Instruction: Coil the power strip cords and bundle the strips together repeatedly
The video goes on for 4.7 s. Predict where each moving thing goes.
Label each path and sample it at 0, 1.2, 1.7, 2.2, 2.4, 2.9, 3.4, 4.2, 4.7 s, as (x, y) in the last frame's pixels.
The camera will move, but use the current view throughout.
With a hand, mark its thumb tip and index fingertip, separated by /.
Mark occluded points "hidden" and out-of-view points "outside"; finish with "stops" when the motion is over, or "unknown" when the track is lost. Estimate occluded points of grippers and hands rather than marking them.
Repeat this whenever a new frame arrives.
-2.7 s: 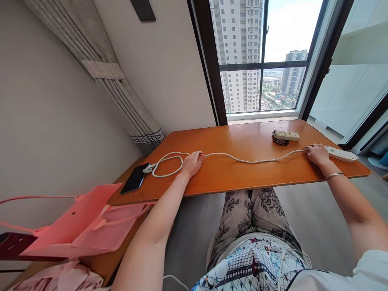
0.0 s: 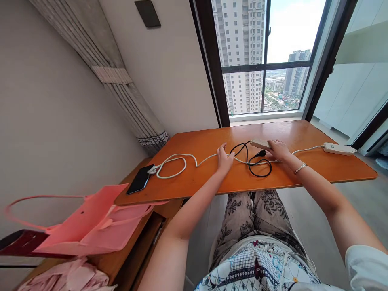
white power strip with white cord: (339, 149) (339, 149) (339, 149) (339, 149) (339, 149) (339, 149) (336, 148) (280, 153) (268, 154)
yellowish power strip with black cord: (263, 145) (350, 150) (353, 157) (349, 157) (355, 158) (355, 158) (352, 158) (289, 161) (286, 161)
left hand: (232, 152)/(229, 144) (170, 149)/(173, 148) (173, 157)/(176, 152) unknown
right hand: (266, 147)/(267, 143) (357, 154)/(357, 148) (364, 159)/(355, 153) (357, 155)/(351, 156) (333, 147)/(329, 145) (255, 167)/(251, 162) (259, 132)/(260, 139) (257, 22)/(262, 49) outside/(234, 23)

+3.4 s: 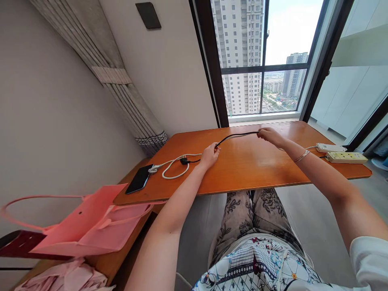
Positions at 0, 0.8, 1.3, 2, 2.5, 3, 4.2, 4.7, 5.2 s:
white power strip with white cord: (331, 148) (278, 153) (267, 154) (250, 152) (241, 157) (233, 162) (249, 151) (250, 158) (255, 158)
yellowish power strip with black cord: (347, 158) (287, 161) (283, 161) (256, 168) (245, 172) (220, 184) (245, 170) (252, 179) (253, 174)
left hand: (219, 149)/(221, 146) (241, 145)/(239, 149) (261, 157)/(250, 140) (244, 147)/(244, 151) (239, 150)/(238, 154) (225, 149)/(225, 154) (246, 143)/(244, 146) (256, 149)/(254, 150) (250, 143)/(249, 147)
right hand: (257, 132)/(258, 139) (256, 28)/(260, 53) (240, 5)/(234, 30) (280, 1)/(280, 8) (309, 55)/(301, 57) (301, 91)/(292, 96) (250, 175)/(260, 175) (246, 114)/(251, 121) (258, 140)/(259, 141)

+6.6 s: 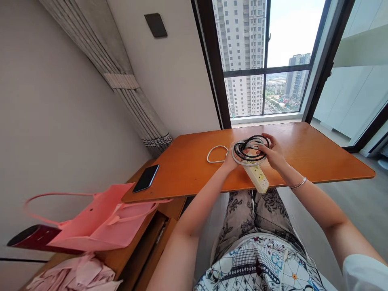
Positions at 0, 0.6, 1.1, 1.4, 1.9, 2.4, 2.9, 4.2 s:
white power strip with white cord: (258, 157) (255, 156) (253, 155) (251, 162) (252, 162) (254, 162) (253, 161) (257, 160)
yellowish power strip with black cord: (256, 175) (252, 178) (251, 180) (247, 183) (247, 185) (249, 185) (249, 184) (242, 175)
right hand: (256, 145)/(259, 135) (256, 140)/(258, 135) (254, 133)/(261, 130) (252, 135)/(258, 131) (251, 138)/(252, 134) (251, 136)/(251, 136) (251, 136)/(250, 142) (246, 146)/(242, 145)

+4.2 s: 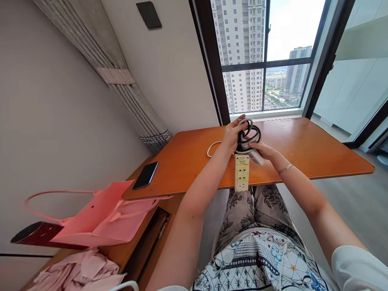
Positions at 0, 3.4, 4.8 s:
white power strip with white cord: (256, 157) (217, 159) hidden
yellowish power strip with black cord: (242, 172) (208, 170) (178, 165)
left hand: (247, 123)/(244, 117) (215, 152)/(204, 147) (198, 159)/(190, 145)
right hand: (245, 143)/(241, 142) (214, 164)/(215, 156) (252, 168)/(251, 163)

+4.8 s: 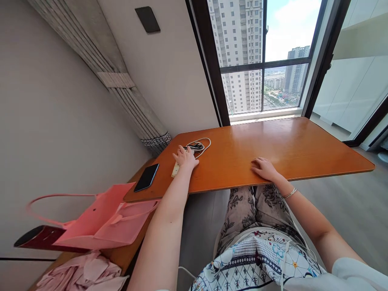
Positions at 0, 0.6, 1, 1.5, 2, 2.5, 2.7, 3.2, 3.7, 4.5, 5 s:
yellowish power strip with black cord: (178, 166) (180, 165) (180, 165) (180, 165) (180, 165) (180, 165) (180, 165) (180, 165) (180, 165) (180, 165) (183, 158)
left hand: (198, 160)/(190, 146) (229, 157)/(227, 152) (229, 157)/(228, 153) (229, 158)/(228, 153) (229, 158)/(228, 153) (228, 158)/(228, 154) (228, 159)/(229, 154) (228, 159)/(229, 156) (229, 159)/(230, 157) (196, 154)/(186, 145) (193, 162)/(180, 154)

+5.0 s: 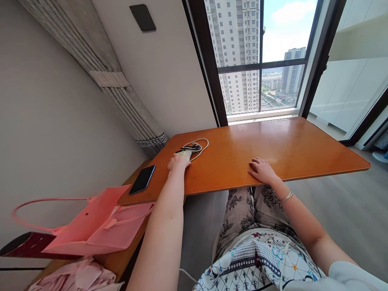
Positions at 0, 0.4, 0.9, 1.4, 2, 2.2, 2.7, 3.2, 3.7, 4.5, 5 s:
white power strip with white cord: (188, 154) (189, 154) (210, 152) (238, 154) (238, 154) (238, 154) (238, 155) (233, 158) hidden hidden hidden
yellowish power strip with black cord: (181, 159) (182, 158) (202, 158) (226, 159) (224, 161) (224, 161) (225, 163) (223, 171) (227, 169) (228, 167) (231, 167)
left hand: (190, 163)/(177, 155) (190, 163)/(178, 155) (211, 158)/(198, 147) (233, 162)/(226, 144) (234, 163)/(227, 145) (234, 163)/(228, 146) (237, 163)/(229, 146) (241, 136)/(241, 136) (244, 138)/(245, 137) (242, 137)/(244, 136) (243, 140)/(244, 138)
right hand: (249, 171)/(248, 164) (248, 171)/(249, 164) (248, 171)/(248, 164) (257, 145)/(251, 148) (252, 148)/(254, 148) (251, 148)/(254, 147) (252, 147)/(253, 145) (251, 150)/(252, 144) (248, 149)/(254, 146) (250, 145)/(252, 146) (252, 146)/(255, 148)

